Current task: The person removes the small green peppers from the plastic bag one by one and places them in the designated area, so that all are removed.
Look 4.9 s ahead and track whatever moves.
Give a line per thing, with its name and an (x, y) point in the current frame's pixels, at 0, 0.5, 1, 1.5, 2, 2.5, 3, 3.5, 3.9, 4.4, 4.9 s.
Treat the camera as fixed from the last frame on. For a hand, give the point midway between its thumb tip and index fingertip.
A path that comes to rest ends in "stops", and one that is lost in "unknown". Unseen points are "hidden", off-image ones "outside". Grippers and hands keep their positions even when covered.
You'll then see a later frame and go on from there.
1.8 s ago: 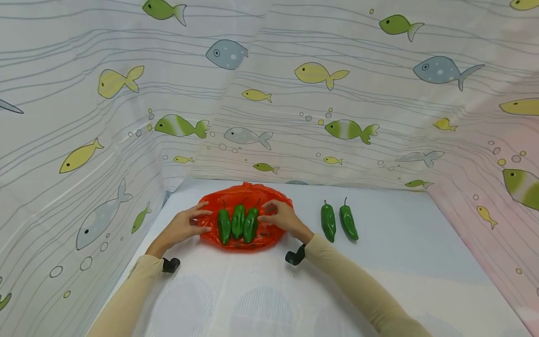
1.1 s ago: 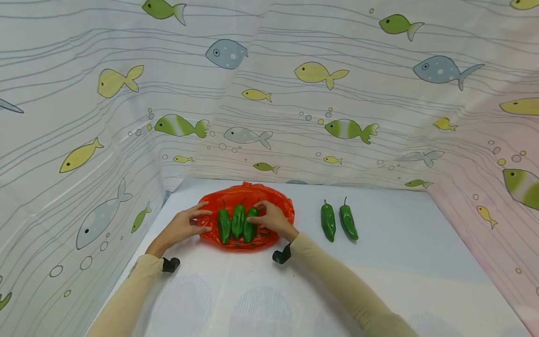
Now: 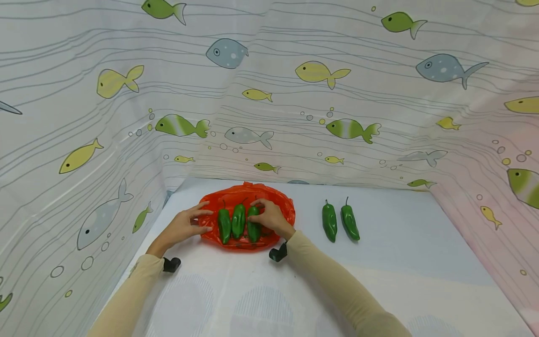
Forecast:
small green pepper: (253, 225) (254, 224) (257, 224) (260, 224) (266, 223) (273, 220) (284, 217) (292, 215) (300, 213) (310, 213) (322, 212)
right hand: (244, 213) (245, 213) (247, 210) (250, 210) (256, 208) (263, 205) (274, 202) (283, 200) (290, 199) (302, 197) (314, 197)

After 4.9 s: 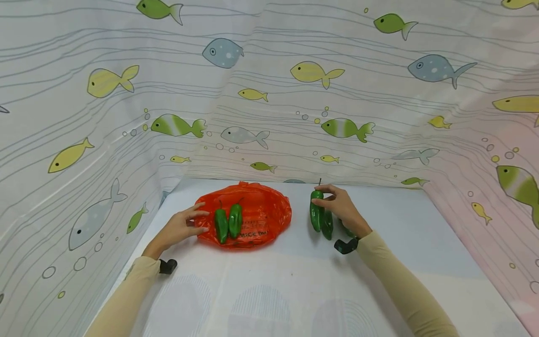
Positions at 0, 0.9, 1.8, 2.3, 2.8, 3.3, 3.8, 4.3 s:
small green pepper: (318, 211) (342, 211) (360, 215) (363, 218) stops
right hand: (310, 196) (337, 195) (354, 199) (357, 203) (354, 205) (356, 205) (359, 199) (342, 191)

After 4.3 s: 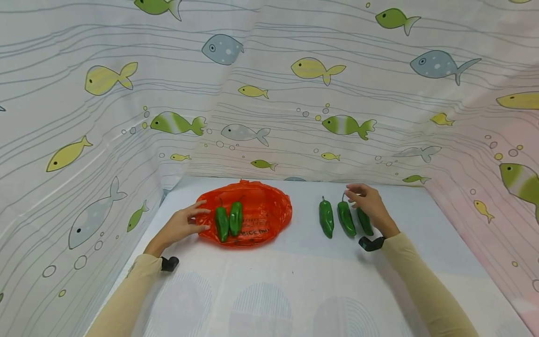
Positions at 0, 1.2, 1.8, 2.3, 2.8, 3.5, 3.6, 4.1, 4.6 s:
right hand: (343, 189) (284, 197) (260, 204) (246, 209) (233, 212) (228, 210) (228, 210) stops

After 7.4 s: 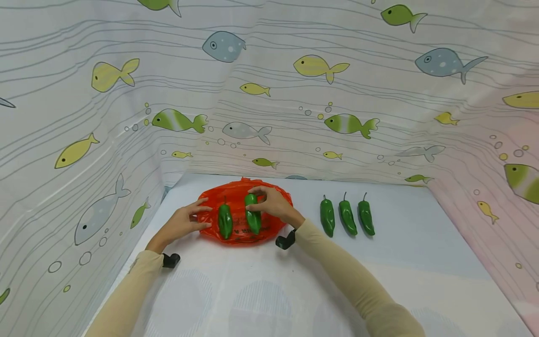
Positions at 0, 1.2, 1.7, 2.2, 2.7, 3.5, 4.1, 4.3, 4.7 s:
small green pepper: (253, 213) (272, 211) (283, 208) (293, 206) (302, 205) (313, 203) (323, 202) (327, 202) (334, 202)
right hand: (242, 201) (262, 199) (273, 196) (283, 193) (293, 192) (306, 190) (316, 188) (320, 188) (328, 189)

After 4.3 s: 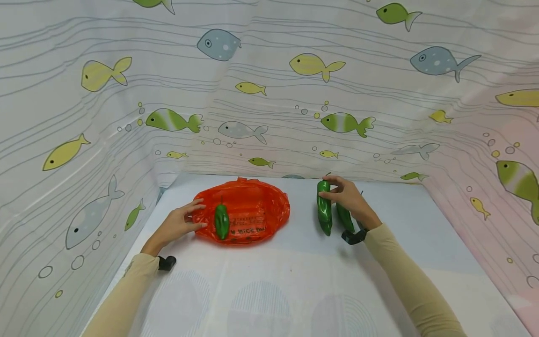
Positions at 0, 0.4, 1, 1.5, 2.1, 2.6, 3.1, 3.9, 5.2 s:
small green pepper: (324, 201) (331, 201) (345, 204) (357, 208) (367, 211) (374, 214) (377, 216) stops
right hand: (317, 187) (325, 188) (340, 190) (351, 193) (362, 196) (369, 199) (371, 202) (372, 204) (355, 186)

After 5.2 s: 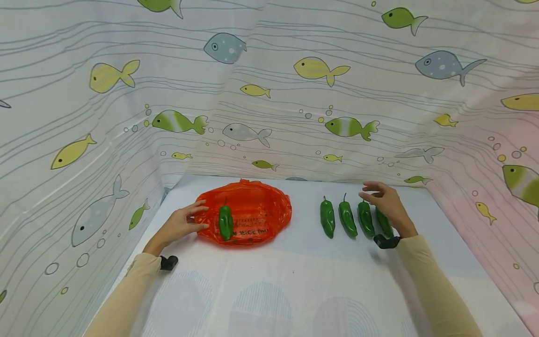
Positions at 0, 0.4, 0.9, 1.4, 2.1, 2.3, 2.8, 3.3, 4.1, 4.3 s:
right hand: (358, 189) (337, 188) (318, 191) (292, 192) (261, 200) (253, 202) (236, 207) (225, 208) (215, 211) (215, 213)

